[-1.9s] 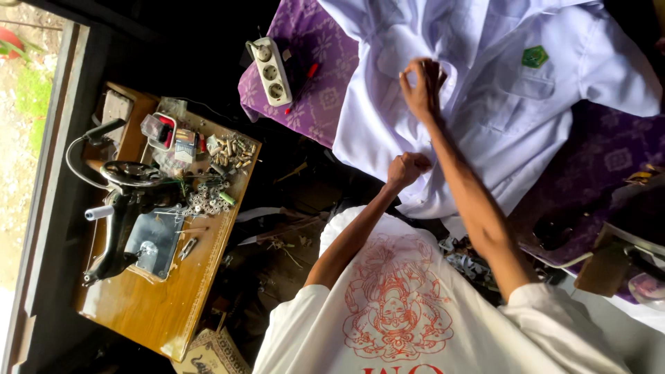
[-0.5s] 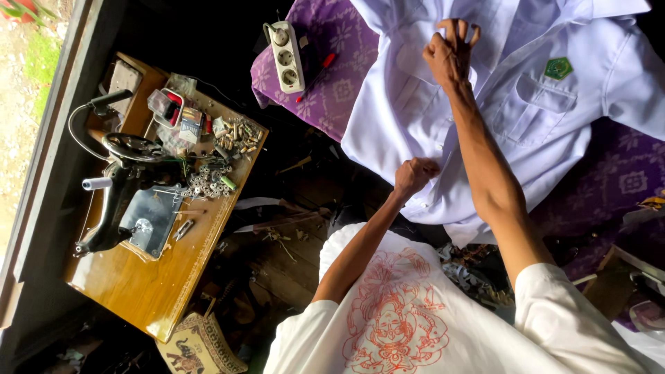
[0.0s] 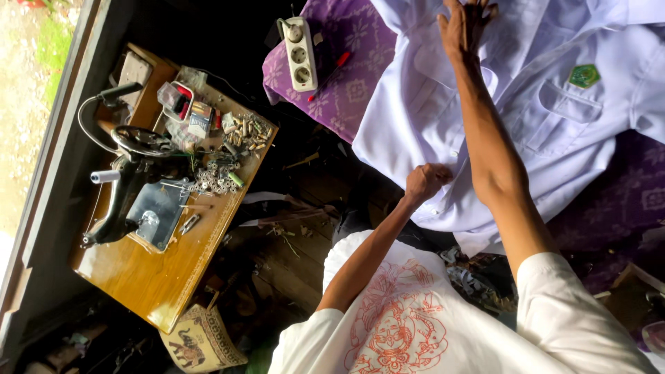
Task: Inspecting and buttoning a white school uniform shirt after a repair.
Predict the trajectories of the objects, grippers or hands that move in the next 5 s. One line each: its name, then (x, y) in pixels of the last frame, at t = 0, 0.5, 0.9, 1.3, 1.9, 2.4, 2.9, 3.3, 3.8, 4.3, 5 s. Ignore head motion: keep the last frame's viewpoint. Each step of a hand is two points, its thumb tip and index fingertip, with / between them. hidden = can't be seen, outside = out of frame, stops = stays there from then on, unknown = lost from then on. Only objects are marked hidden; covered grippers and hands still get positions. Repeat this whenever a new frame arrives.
white school uniform shirt: (499, 102) (507, 95) (495, 112) (490, 116) (494, 122) (500, 128) (503, 130) (504, 129) (505, 129) (505, 123) (497, 124)
left hand: (447, 176)/(452, 176) (449, 178)/(450, 175) (452, 172)/(454, 168) (448, 173)/(454, 168) (460, 176)/(463, 171) (466, 179)/(467, 178) (468, 184)/(467, 179) (471, 184)/(469, 178) (470, 183)/(469, 176) (462, 179)/(465, 177) (453, 174)/(456, 169)
right hand: (439, 14)/(445, 9) (411, 50)/(407, 51) (368, 161)/(369, 149) (451, 174)/(457, 175) (461, 180)/(463, 176) (468, 185)/(473, 179) (467, 181)/(473, 180) (470, 188)/(471, 182) (470, 187)/(473, 182) (467, 184)/(471, 181) (460, 182)/(466, 183)

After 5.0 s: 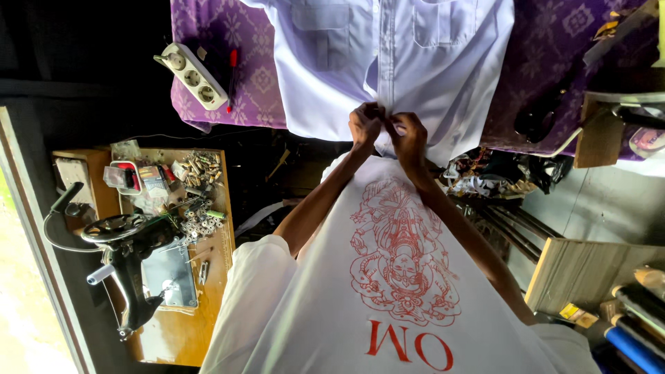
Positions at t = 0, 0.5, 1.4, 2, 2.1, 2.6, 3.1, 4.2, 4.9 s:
white school uniform shirt: (387, 48) (386, 51) (393, 50) (394, 43) (392, 47) (389, 52) (387, 51) (389, 55) (390, 64)
left hand: (380, 113)/(381, 106) (386, 105)/(382, 104) (398, 105)/(392, 109) (401, 97)/(393, 101) (398, 96)/(392, 100) (390, 99)/(390, 103) (386, 99)/(386, 103) (391, 110)/(385, 103) (379, 113)/(383, 112)
right hand: (383, 119)/(389, 116) (390, 117)/(392, 114) (394, 114)/(394, 110) (395, 109)/(396, 107) (394, 109)/(395, 107) (391, 113)/(396, 106) (385, 111)/(393, 108) (394, 107)/(396, 102) (388, 112)/(383, 107)

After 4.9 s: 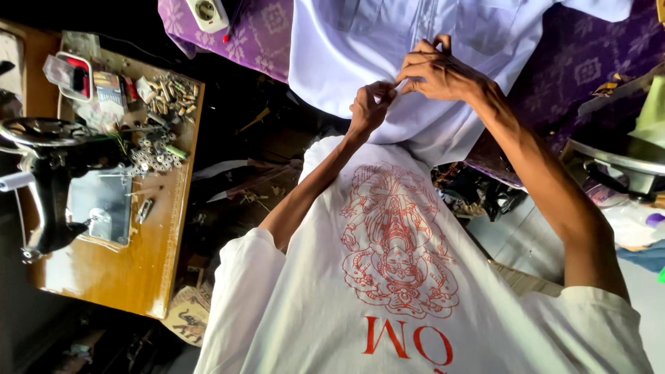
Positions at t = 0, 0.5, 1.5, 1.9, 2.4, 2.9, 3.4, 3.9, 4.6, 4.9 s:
left hand: (393, 91)/(395, 91) (394, 97)/(390, 89) (396, 92)/(394, 89) (393, 94)/(388, 89) (394, 92)/(389, 89) (394, 88)/(391, 93) (392, 105)/(396, 106) (391, 110)/(389, 105) (394, 85)/(400, 58) (398, 69)/(411, 43)
right hand: (402, 92)/(398, 85) (396, 91)/(399, 86) (397, 81)/(398, 81) (397, 87)/(395, 83) (392, 88)/(393, 90) (394, 91)/(398, 92) (402, 100)/(400, 97) (399, 102)/(405, 103) (414, 79)/(417, 74) (379, 111)/(399, 91)

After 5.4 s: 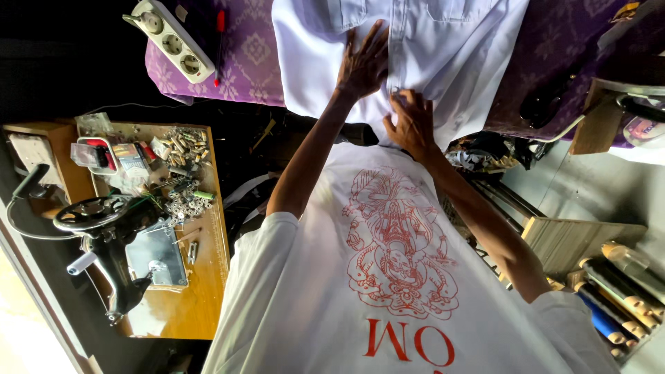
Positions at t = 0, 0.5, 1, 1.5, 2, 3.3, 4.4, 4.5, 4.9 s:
white school uniform shirt: (397, 33) (396, 35) (396, 35) (396, 44) (391, 49) (396, 57) (402, 48) (402, 48) (402, 40)
left hand: (387, 70)/(397, 39) (366, 114)/(357, 80) (374, 114)/(378, 87) (396, 107)/(390, 70) (400, 107)/(393, 70) (388, 97)/(399, 79) (381, 98)/(388, 71) (379, 99)/(388, 71) (379, 73)/(385, 61)
right hand: (391, 114)/(393, 96) (390, 91)/(396, 63) (377, 119)/(390, 86) (399, 115)/(399, 106) (399, 112)/(396, 101) (404, 113)/(398, 107) (385, 114)/(399, 88) (376, 119)/(396, 92) (398, 68)/(407, 68)

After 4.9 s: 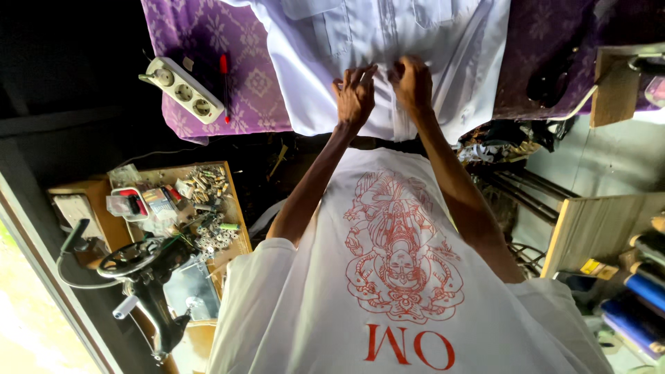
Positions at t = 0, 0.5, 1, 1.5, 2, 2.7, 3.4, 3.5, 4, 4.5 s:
white school uniform shirt: (389, 44) (396, 29) (396, 25) (399, 26) (397, 27) (393, 24) stops
left hand: (372, 79)/(376, 67) (394, 63)/(396, 68) (396, 62)/(391, 64) (397, 62)/(392, 63) (390, 66)/(392, 59) (391, 67)/(389, 55) (393, 59)/(393, 63) (395, 58)/(394, 66) (394, 65)/(398, 66) (401, 62)/(396, 61)
right hand: (389, 71)/(399, 69) (402, 65)/(403, 67) (404, 67)/(401, 63) (403, 63)/(401, 62) (400, 67)/(402, 64) (399, 64)/(400, 63) (395, 66)/(399, 60) (394, 68)/(399, 61) (399, 61)/(399, 60) (401, 59)/(405, 56)

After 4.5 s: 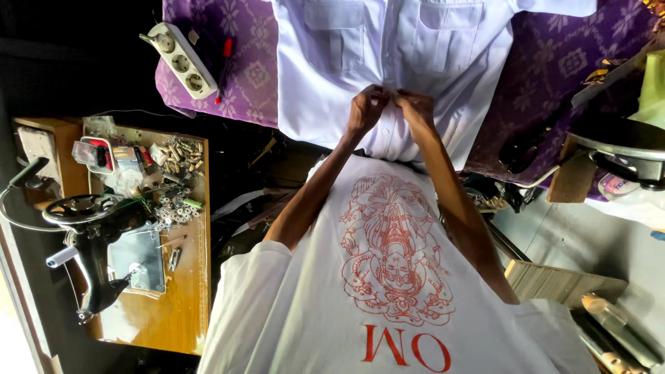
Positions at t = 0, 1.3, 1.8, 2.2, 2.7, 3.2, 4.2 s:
left hand: (390, 94)/(386, 92) (383, 57)/(385, 61) (388, 58)/(385, 58) (388, 58)/(386, 57) (391, 57)/(387, 58) (389, 41)/(383, 63) (389, 53)/(382, 64)
right hand: (390, 92)/(395, 90) (385, 53)/(388, 60) (396, 62)/(388, 59) (390, 59)/(386, 57) (393, 63)/(392, 60) (384, 56)/(387, 54) (387, 60)/(387, 65)

